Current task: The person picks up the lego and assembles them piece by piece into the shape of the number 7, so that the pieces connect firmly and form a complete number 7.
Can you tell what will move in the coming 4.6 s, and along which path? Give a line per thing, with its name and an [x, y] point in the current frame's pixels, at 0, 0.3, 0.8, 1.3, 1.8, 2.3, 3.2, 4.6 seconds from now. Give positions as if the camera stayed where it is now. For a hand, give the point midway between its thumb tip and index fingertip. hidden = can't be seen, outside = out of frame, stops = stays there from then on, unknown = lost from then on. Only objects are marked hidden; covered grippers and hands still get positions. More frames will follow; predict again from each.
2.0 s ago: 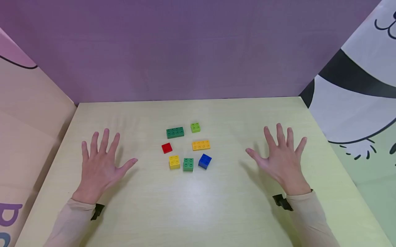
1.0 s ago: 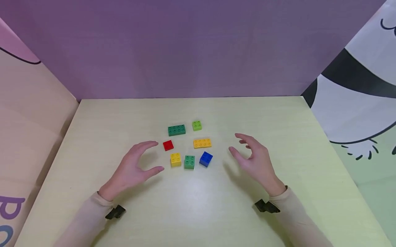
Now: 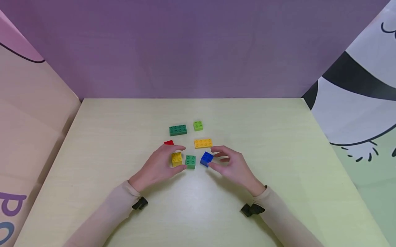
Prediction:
blue square brick: [207, 159] [207, 159] [207, 159] [206, 157] [202, 155] [197, 156] [193, 158] [193, 158]
right hand: [217, 156] [214, 157] [214, 158] [214, 155] [210, 154] [205, 154] [200, 158] [201, 157]

